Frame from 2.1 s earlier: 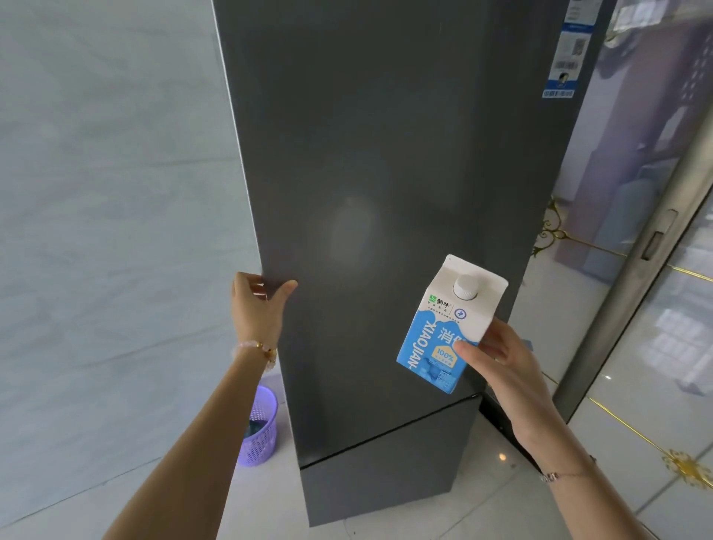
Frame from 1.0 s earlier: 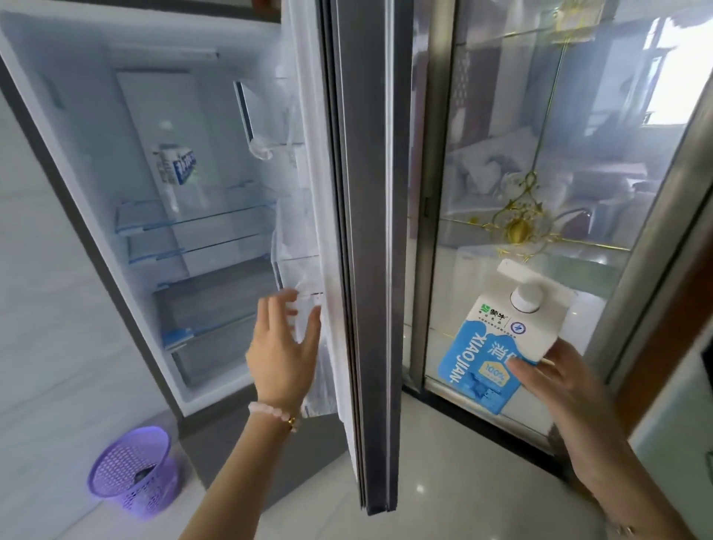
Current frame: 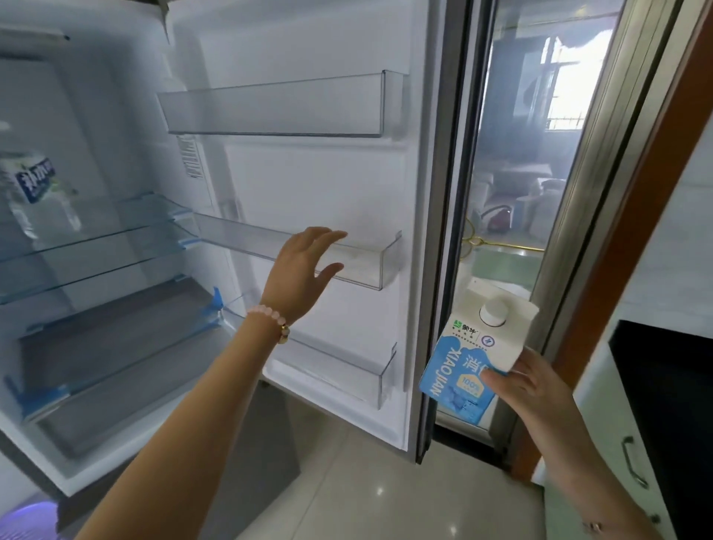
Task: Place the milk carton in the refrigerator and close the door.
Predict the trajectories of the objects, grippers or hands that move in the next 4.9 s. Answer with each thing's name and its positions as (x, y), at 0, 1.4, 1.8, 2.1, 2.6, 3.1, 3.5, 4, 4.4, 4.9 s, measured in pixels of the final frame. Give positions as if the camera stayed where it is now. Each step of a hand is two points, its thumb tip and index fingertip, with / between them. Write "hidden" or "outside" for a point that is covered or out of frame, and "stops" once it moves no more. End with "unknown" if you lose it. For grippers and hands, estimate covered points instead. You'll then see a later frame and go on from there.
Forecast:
blue and white milk carton: (479, 350) (307, 297) (312, 311) (319, 316) (311, 329) (311, 329) (311, 329) (311, 329) hidden hidden
dark grey upper refrigerator door: (306, 212) (335, 190) (333, 191) (334, 190) (332, 189) (323, 188) (319, 201) (271, 254) (81, 288) (4, 227)
left hand: (339, 263)/(341, 234) (264, 229)/(269, 221) (264, 228)/(269, 221) (264, 228)/(269, 221) (264, 228)/(269, 220) (269, 238)/(266, 226) (238, 253)/(233, 229) (304, 446)/(271, 379) (154, 452)/(59, 418) outside
right hand: (478, 376)/(483, 343) (330, 320)/(346, 295) (330, 333)/(343, 312) (336, 335)/(352, 315) (340, 321)/(366, 304) (423, 281)/(435, 263) (417, 248)/(433, 228) (327, 324)/(316, 297) (109, 393)/(108, 341) outside

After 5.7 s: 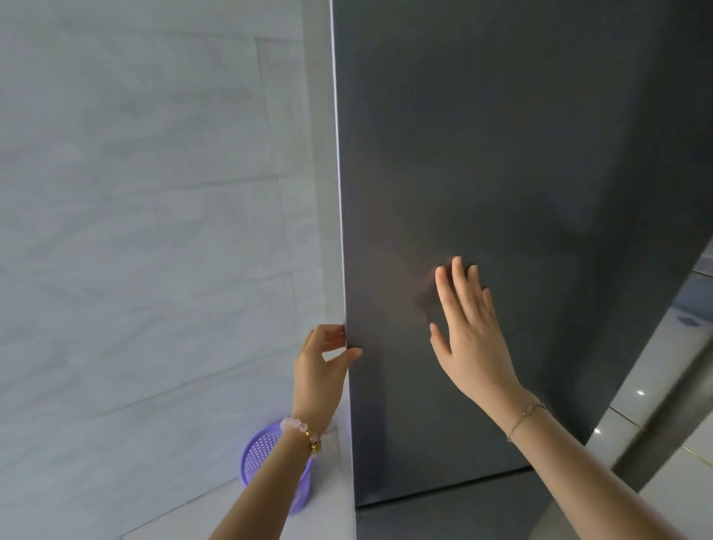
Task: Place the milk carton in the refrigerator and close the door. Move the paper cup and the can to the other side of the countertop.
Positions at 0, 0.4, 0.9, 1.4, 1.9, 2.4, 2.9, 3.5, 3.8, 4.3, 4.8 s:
dark grey upper refrigerator door: (501, 217) outside stops
left hand: (356, 345)/(348, 332) (330, 397)/(338, 391) outside unknown
right hand: (435, 327)/(444, 271) (391, 412)/(378, 390) outside outside unknown

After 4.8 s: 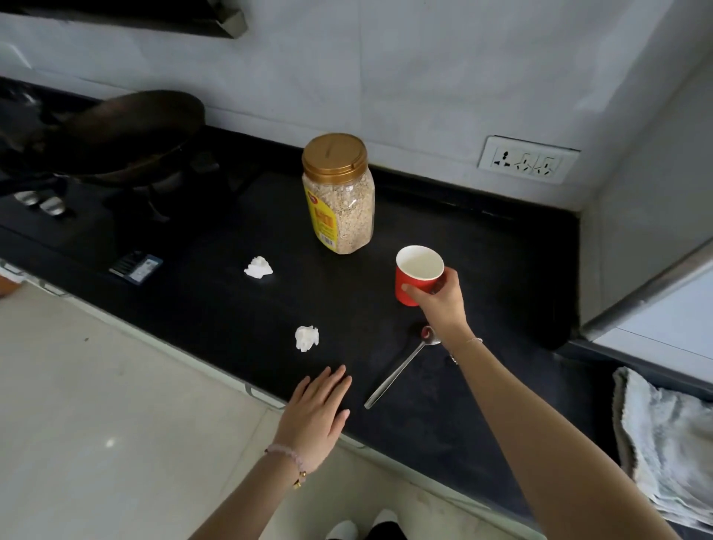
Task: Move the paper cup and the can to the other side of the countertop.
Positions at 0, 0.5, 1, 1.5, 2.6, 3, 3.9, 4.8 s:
red paper cup: (418, 276) (413, 261) (404, 240) (401, 238) (395, 249) (386, 259) (149, 444) outside
oat jar with gold lid and yellow label: (339, 195) (339, 195) (339, 195) (343, 204) (340, 221) (292, 237) outside outside
left hand: (348, 418)/(350, 396) (330, 240)/(316, 213) (329, 208)/(316, 159) (329, 216)/(307, 183) (334, 235)/(311, 181) (293, 249)/(255, 185) outside outside
right hand: (405, 286)/(435, 266) (403, 265)/(422, 249) (393, 242)/(414, 229) (389, 239)/(411, 227) (383, 251)/(406, 240) (375, 264)/(392, 246) (141, 469)/(137, 421) outside

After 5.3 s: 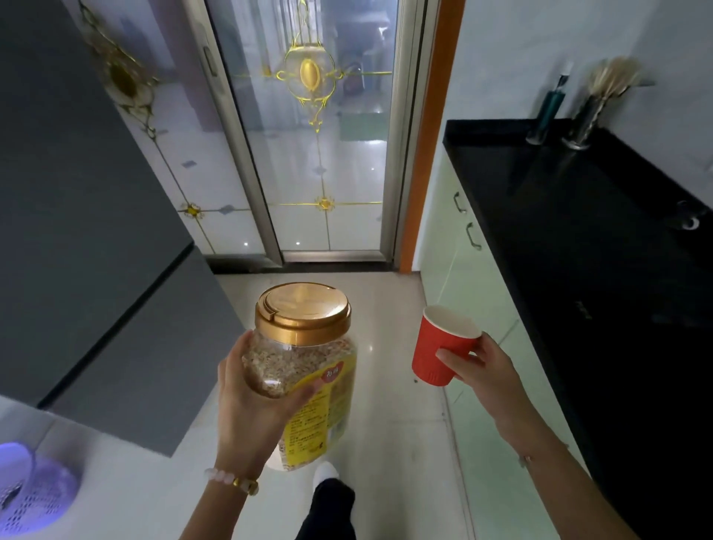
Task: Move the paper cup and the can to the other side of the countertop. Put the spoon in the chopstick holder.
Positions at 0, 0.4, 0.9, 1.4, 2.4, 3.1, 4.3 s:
red paper cup: (443, 346) (430, 228) (518, 166) (604, 141) (637, 144) (657, 161) (655, 151)
oat jar with gold lid and yellow label: (303, 374) (331, 217) (437, 132) (537, 98) (624, 116) (634, 128) (630, 124)
left hand: (322, 390)/(257, 326) (339, 229)/(307, 197) (439, 145)/(423, 121) (536, 105)/(528, 89) (619, 120)/(634, 112) (612, 139)/(637, 118) (581, 146)/(588, 148)
right hand: (436, 353)/(448, 327) (425, 237)/(439, 223) (511, 174)/(531, 172) (596, 154)/(618, 158) (626, 163)/(652, 176) (643, 178)/(673, 188) (602, 185)/(611, 188)

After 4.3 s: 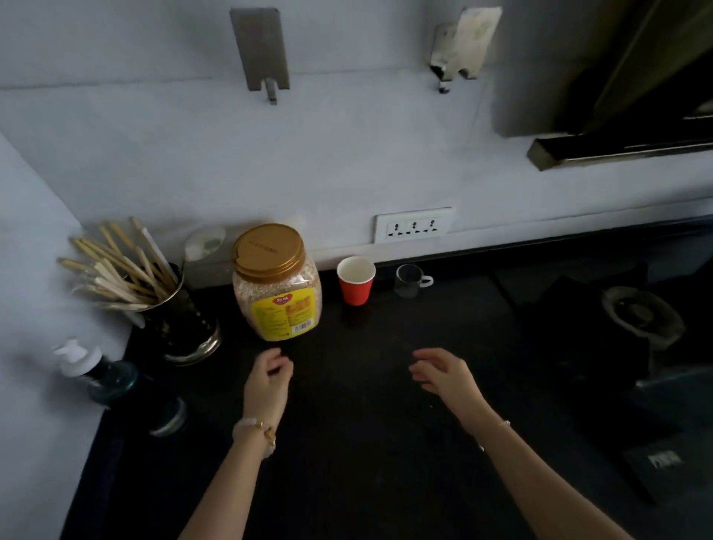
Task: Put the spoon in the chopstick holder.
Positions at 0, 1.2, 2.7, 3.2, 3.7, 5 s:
left hand: (292, 362)/(286, 348) outside outside outside outside outside
right hand: (416, 365)/(412, 352) outside outside outside outside outside

